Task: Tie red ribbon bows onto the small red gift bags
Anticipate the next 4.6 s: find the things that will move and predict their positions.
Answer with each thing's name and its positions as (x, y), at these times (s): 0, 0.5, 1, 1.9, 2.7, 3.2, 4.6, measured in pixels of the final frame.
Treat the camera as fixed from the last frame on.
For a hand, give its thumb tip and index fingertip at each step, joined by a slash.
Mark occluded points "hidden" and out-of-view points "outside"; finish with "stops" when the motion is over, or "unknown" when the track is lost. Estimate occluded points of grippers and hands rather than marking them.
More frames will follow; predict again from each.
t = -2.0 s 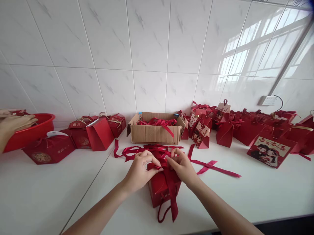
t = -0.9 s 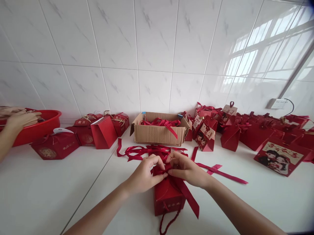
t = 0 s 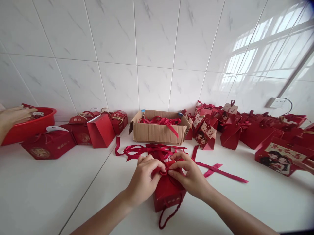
red hexagonal gift box with cord handle: (169, 191) (171, 195) (167, 192) (164, 194) stops
red satin ribbon bow: (167, 170) (168, 173) (168, 168) (170, 174) (169, 176) (170, 177) (171, 180)
left hand: (156, 170)/(163, 174) (164, 169)/(164, 172) (163, 168)/(164, 162) (163, 173)/(165, 176) (162, 173)/(165, 175) (164, 176)/(166, 176) (156, 178)/(161, 175)
right hand: (169, 171)/(167, 174) (170, 172)/(172, 182) (170, 170)/(167, 178) (177, 176)/(172, 174) (169, 168)/(168, 163) (174, 173)/(166, 175) (177, 177)/(160, 186)

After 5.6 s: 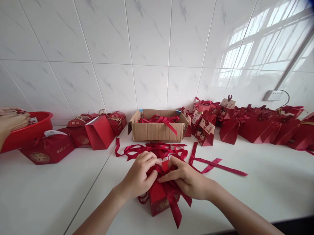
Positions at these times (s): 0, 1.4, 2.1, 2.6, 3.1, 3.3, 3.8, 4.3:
left hand: (153, 169)/(162, 169) (161, 173)/(152, 174) (165, 168)/(155, 177) (166, 172)/(159, 178) (166, 173)/(153, 178) (166, 173)/(152, 177) (167, 175)/(163, 173) (167, 174)/(159, 178)
right hand: (173, 175)/(157, 185) (174, 171)/(172, 168) (170, 165)/(176, 163) (172, 165)/(181, 163) (174, 164)/(184, 161) (175, 164)/(185, 161) (177, 161)/(178, 160) (173, 162)/(181, 167)

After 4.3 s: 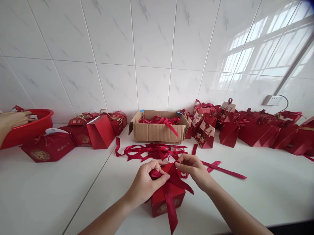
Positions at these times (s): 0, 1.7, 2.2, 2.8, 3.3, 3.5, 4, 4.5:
red hexagonal gift box with cord handle: (166, 195) (267, 154) stops
red satin ribbon bow: (171, 177) (266, 144) stops
red gift bag with window: (101, 133) (101, 133) (101, 133) (101, 133) (101, 133) (101, 133) (103, 130) (122, 124)
long red satin ribbon: hidden hidden hidden (177, 146) (210, 127) (213, 138) (219, 163) (220, 162)
red satin ribbon: (223, 170) (223, 170) (189, 169) (175, 168) hidden hidden hidden hidden
left hand: (168, 174)/(161, 178) (167, 171)/(166, 166) (169, 187)/(173, 178) (157, 174)/(159, 176) (149, 163)/(153, 157) (126, 140)/(124, 133) (103, 124)/(97, 128) (115, 115)/(99, 102)
right hand: (174, 163)/(182, 168) (241, 161)/(246, 156) (183, 181)/(171, 178) (182, 145)/(186, 148) (264, 102)/(264, 111) unknown

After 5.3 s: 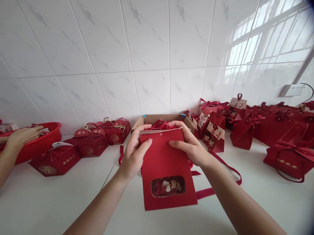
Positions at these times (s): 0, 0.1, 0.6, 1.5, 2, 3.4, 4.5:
red gift bag with window: (167, 170) (166, 170) (151, 164) (142, 200) (142, 206) (142, 203) (144, 201)
cardboard box of ribbons: (162, 123) (162, 123) (162, 123) (163, 133) (160, 137) (159, 137) (164, 136)
left hand: (151, 138)/(151, 128) (149, 139)/(152, 133) (150, 136)/(146, 128) (151, 166)/(149, 149) (149, 173)/(147, 161) stops
right hand: (171, 140)/(169, 129) (171, 140)/(173, 129) (169, 136)/(168, 133) (176, 152)/(183, 159) (169, 139)/(169, 142) (156, 132)/(157, 129) (152, 146)/(154, 143)

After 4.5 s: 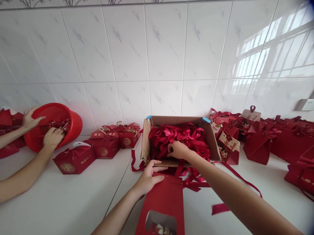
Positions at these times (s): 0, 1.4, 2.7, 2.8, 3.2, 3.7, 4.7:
red gift bag with window: (163, 206) (204, 171) (209, 169) (209, 169) (201, 172) (211, 165) (211, 165)
cardboard box of ribbons: (179, 142) (189, 131) stops
dark red strap handle: hidden (221, 166) (214, 180) (214, 179) (222, 174) (307, 161) (251, 186)
left hand: (165, 177)/(162, 165) (202, 158)/(202, 156) (202, 150)/(207, 154) (203, 147)/(207, 149) (196, 161)/(194, 147) (192, 141)/(200, 136) (192, 149)/(197, 150)
right hand: (166, 151)/(167, 148) (220, 139)/(217, 146) (215, 154)/(212, 161) (215, 152)/(213, 158) (224, 143)/(226, 145) (248, 139)/(252, 139) (218, 154)/(219, 155)

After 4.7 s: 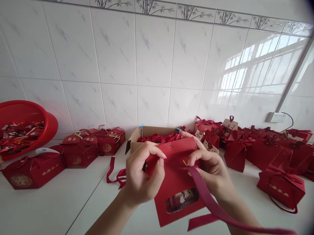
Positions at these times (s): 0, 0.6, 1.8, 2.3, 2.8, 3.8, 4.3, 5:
red gift bag with window: (178, 181) (181, 163) (184, 166) (186, 166) (186, 161) (188, 161) (188, 156) (182, 161)
dark red strap handle: (213, 206) (203, 198) (173, 166) (168, 168) (174, 192) (169, 206) (172, 196) (172, 166)
left hand: (161, 162)/(166, 164) (167, 178)/(178, 178) (165, 161)/(170, 160) (167, 161)/(171, 162) (173, 187)/(182, 179) (172, 178)/(171, 149) (168, 171)/(171, 152) (169, 171)/(169, 150)
right hand: (187, 168)/(188, 169) (187, 167)/(186, 167) (183, 175)/(192, 177) (185, 177)/(196, 180) (190, 176)/(198, 181) (194, 180)/(196, 198) (193, 175)/(196, 192) (183, 165)/(193, 176)

